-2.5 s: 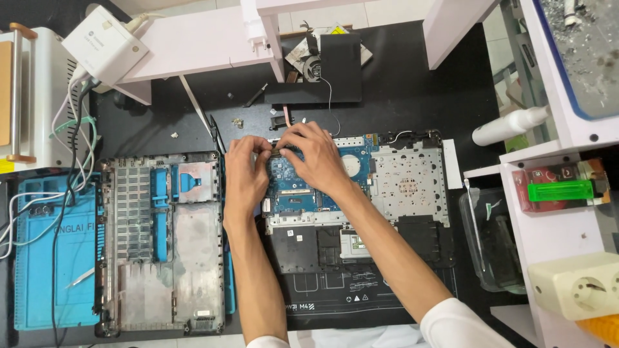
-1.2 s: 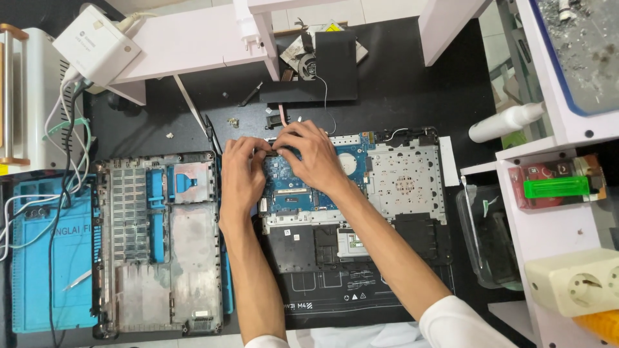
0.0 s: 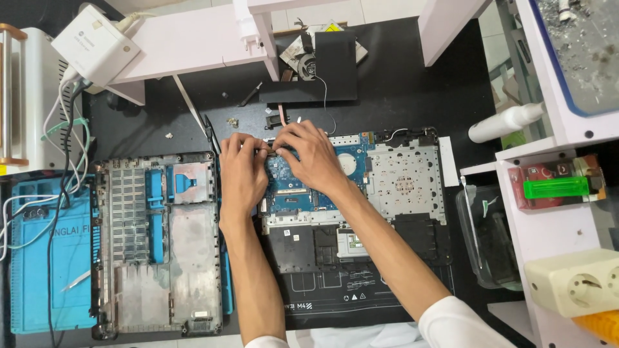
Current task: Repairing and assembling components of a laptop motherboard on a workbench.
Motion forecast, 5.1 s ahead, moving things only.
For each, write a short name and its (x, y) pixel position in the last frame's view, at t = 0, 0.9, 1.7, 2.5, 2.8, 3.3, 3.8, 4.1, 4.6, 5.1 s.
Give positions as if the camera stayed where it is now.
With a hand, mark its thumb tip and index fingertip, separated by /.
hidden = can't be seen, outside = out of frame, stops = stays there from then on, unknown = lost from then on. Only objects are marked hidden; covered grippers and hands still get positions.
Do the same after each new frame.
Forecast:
left hand: (262, 152)/(263, 147) (261, 152)/(260, 149) (258, 151)/(260, 147) (260, 151)/(261, 147) (260, 151)/(260, 147) (260, 153)/(261, 149) (258, 154)/(261, 149) (255, 155)/(261, 150) (253, 163)/(262, 156) (255, 163)/(263, 157)

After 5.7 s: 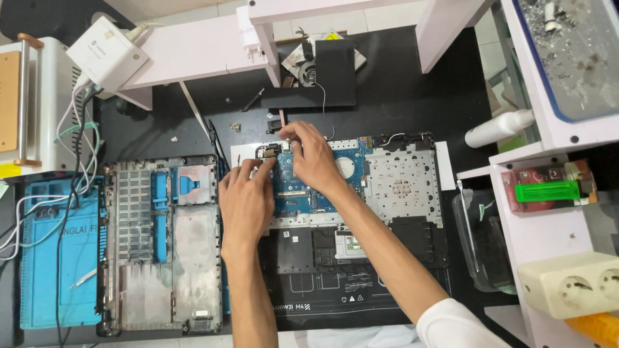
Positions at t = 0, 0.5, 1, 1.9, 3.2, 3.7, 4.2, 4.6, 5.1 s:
copper heat pipe heatsink: (282, 119) (282, 119) (282, 119) (282, 119) (284, 121) (284, 117) (295, 152) (293, 153) (286, 149)
left hand: (264, 181)/(272, 159) (265, 179)/(268, 152) (267, 182)/(269, 156) (274, 186)/(270, 157) (279, 179)/(274, 157) (282, 182)/(274, 159) (288, 185)/(284, 164) (298, 175)/(282, 159) (254, 168)/(248, 154)
right hand: (295, 142)/(283, 135) (300, 143)/(289, 135) (305, 142)/(302, 125) (299, 135)/(301, 123) (300, 130)/(297, 120) (294, 121)/(295, 111) (305, 165)/(302, 160) (303, 161)/(298, 155) (301, 180)/(296, 164)

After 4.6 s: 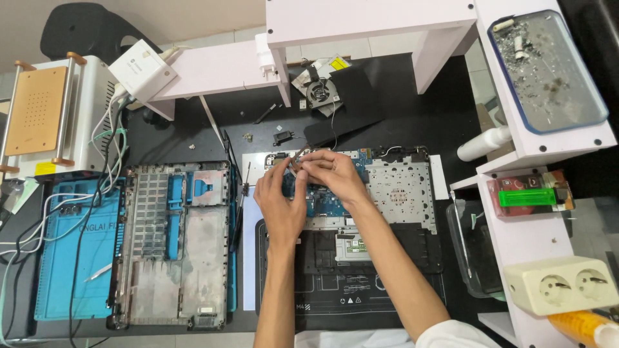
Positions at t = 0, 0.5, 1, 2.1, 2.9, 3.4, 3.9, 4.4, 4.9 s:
copper heat pipe heatsink: (299, 156) (293, 152) (305, 164) (328, 153) (323, 153) stops
left hand: (303, 175)/(289, 160) (264, 167)/(258, 156) (256, 182)/(263, 169) (306, 183)/(297, 165) (302, 186)/(301, 175) (301, 187)/(302, 180) stops
right hand: (308, 164)/(303, 159) (306, 181)/(301, 166) (349, 185)/(353, 157) (359, 160)/(356, 147) stops

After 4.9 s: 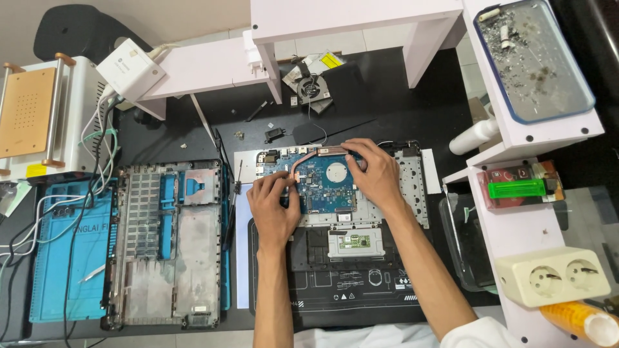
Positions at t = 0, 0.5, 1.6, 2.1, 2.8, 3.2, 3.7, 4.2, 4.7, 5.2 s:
copper heat pipe heatsink: (313, 153) (314, 153) (315, 152) (315, 151) (315, 151) (315, 153) (315, 153) (316, 153) (311, 156) (325, 133)
left hand: (292, 188)/(293, 182) (293, 187)/(292, 182) (293, 186)/(293, 181) (294, 185)/(294, 180) (295, 186)/(292, 177) (292, 185)/(290, 177) (292, 185)/(290, 177) (290, 185)/(289, 179) (285, 188)/(285, 180) (236, 210)/(229, 209)
right hand: (347, 159)/(344, 147) (347, 158)/(345, 146) (350, 156)/(344, 145) (349, 154)/(346, 142) (350, 155)/(347, 142) (351, 154)/(346, 145) (351, 155)/(347, 145) (351, 157)/(348, 146) (349, 159)/(349, 147) (318, 187)/(317, 181)

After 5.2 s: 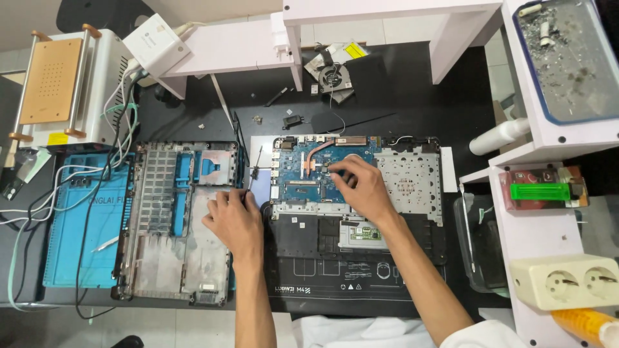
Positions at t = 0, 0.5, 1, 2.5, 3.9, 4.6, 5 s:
black-handled screwdriver: (251, 181) (324, 162) (357, 117) (365, 120) stops
left hand: (250, 195)/(243, 193) (301, 170)/(299, 162) (336, 122)/(332, 113) (343, 134)/(344, 116) (343, 131)/(346, 112) stops
right hand: (333, 177)/(332, 171) (344, 167)/(345, 136) (379, 130)/(381, 112) (386, 132)/(393, 116) (386, 135)/(397, 118) (388, 133)/(396, 118) (391, 131)/(398, 118)

